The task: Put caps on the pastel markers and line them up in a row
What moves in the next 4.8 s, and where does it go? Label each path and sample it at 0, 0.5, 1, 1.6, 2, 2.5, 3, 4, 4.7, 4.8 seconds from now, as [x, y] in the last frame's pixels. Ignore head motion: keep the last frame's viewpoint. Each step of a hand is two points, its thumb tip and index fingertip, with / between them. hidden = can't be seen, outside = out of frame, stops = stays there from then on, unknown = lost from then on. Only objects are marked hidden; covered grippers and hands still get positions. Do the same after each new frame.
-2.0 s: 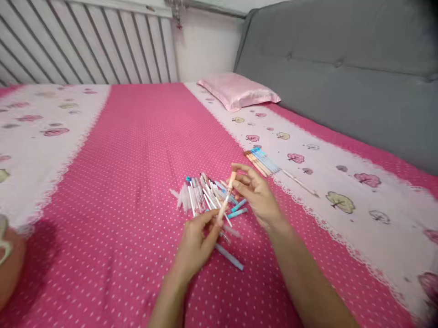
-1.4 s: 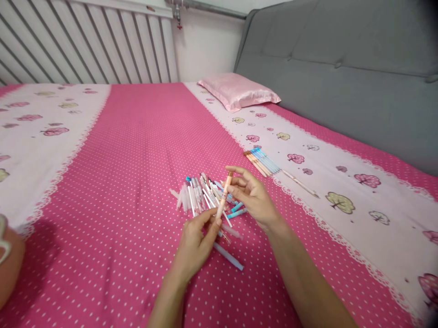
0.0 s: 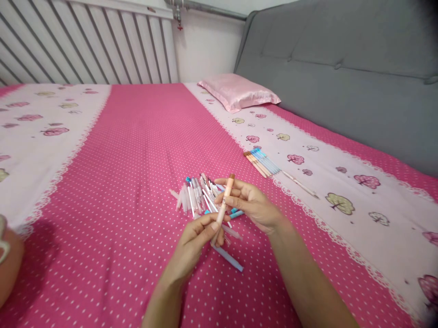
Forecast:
left hand: [220, 222]/[231, 221] [225, 222]/[224, 218] [222, 220]/[229, 220] [222, 222]/[230, 221] [227, 227]/[223, 229] [220, 222]/[226, 226] [223, 224]/[227, 229] [223, 222]/[230, 225] stops
right hand: [224, 200]/[216, 183] [223, 199]/[224, 189] [224, 200]/[222, 187] [224, 201]/[220, 189] [221, 203]/[220, 190] [226, 201]/[217, 181] [223, 203]/[219, 187] stops

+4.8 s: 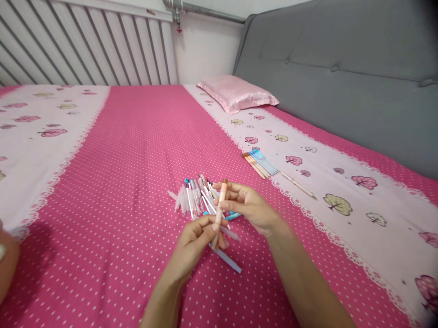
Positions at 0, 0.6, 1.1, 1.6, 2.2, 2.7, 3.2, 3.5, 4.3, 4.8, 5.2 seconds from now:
peach marker: [220, 213] [218, 215] [217, 227] [216, 222] [161, 203] [190, 202] [196, 202] [196, 202] [216, 209] [217, 212] [217, 212]
brown marker cap: hidden hidden hidden hidden [212, 239] [209, 230] hidden hidden [233, 183] stops
left hand: [221, 223]/[228, 226] [227, 228]/[220, 228] [219, 227]/[231, 232] [222, 226]/[222, 233] [171, 205]/[170, 204] [196, 208]/[196, 207] [202, 209]/[201, 209] [201, 209]/[201, 209] [218, 221]/[217, 214] stops
right hand: [220, 205]/[213, 188] [216, 206]/[213, 192] [217, 219]/[205, 198] [214, 219]/[204, 201] [225, 193]/[222, 184] [215, 236]/[207, 238] [217, 235]/[213, 245] [214, 236]/[213, 244] [231, 189]/[232, 178] [231, 187]/[230, 176] [231, 188]/[228, 175]

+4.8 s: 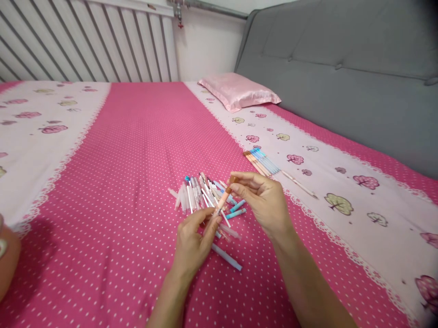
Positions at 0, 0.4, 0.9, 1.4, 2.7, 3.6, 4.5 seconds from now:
peach marker: [218, 210] [218, 210] [216, 210] [215, 211] [193, 200] [195, 214] [302, 189]
brown marker cap: [232, 179] [231, 180] [224, 185] [225, 185] [177, 175] [171, 200] [289, 171]
left hand: [219, 219]/[220, 213] [218, 220]/[219, 214] [217, 219]/[217, 214] [218, 219]/[218, 214] [199, 207]/[202, 197] [173, 202]/[175, 198] [182, 201]/[183, 199]
right hand: [232, 185]/[231, 174] [232, 187]/[229, 173] [230, 189]/[224, 176] [227, 189]/[224, 180] [202, 222]/[204, 219] [217, 227]/[213, 229] [318, 209]/[312, 205]

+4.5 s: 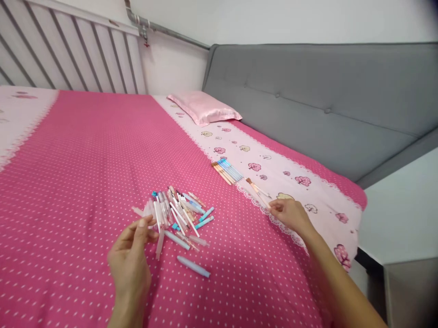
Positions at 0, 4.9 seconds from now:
left hand: [146, 221]/[148, 219] [145, 225]/[119, 221]
right hand: [272, 210]/[268, 207] [272, 252]/[282, 237]

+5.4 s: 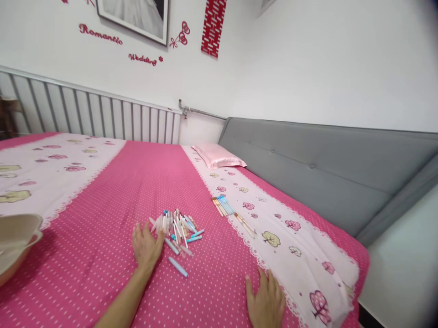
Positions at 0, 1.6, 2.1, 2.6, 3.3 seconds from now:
left hand: [159, 228]/[147, 223] outside outside outside outside
right hand: [250, 277]/[261, 269] [252, 286]/[264, 275] [249, 284]/[261, 271] stops

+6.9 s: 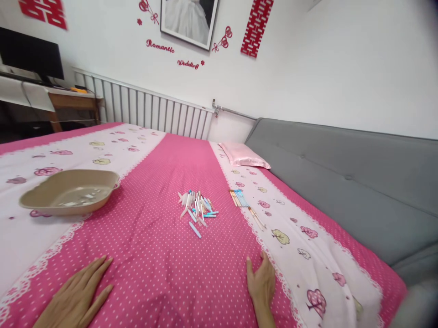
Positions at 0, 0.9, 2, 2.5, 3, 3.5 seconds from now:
pile of pastel markers and parts: [196, 207] [199, 204] [203, 208] [203, 210] [208, 209] [207, 211]
left hand: [105, 289]/[108, 263] [190, 194]/[182, 190] [202, 196]/[202, 195] [197, 193]/[194, 186] [211, 203]/[213, 199] [203, 195]/[201, 191]
right hand: [250, 258]/[263, 252] [234, 219]/[238, 216] [207, 204]/[209, 199] [208, 204]/[213, 197] [213, 203]/[213, 196] [217, 205]/[211, 197]

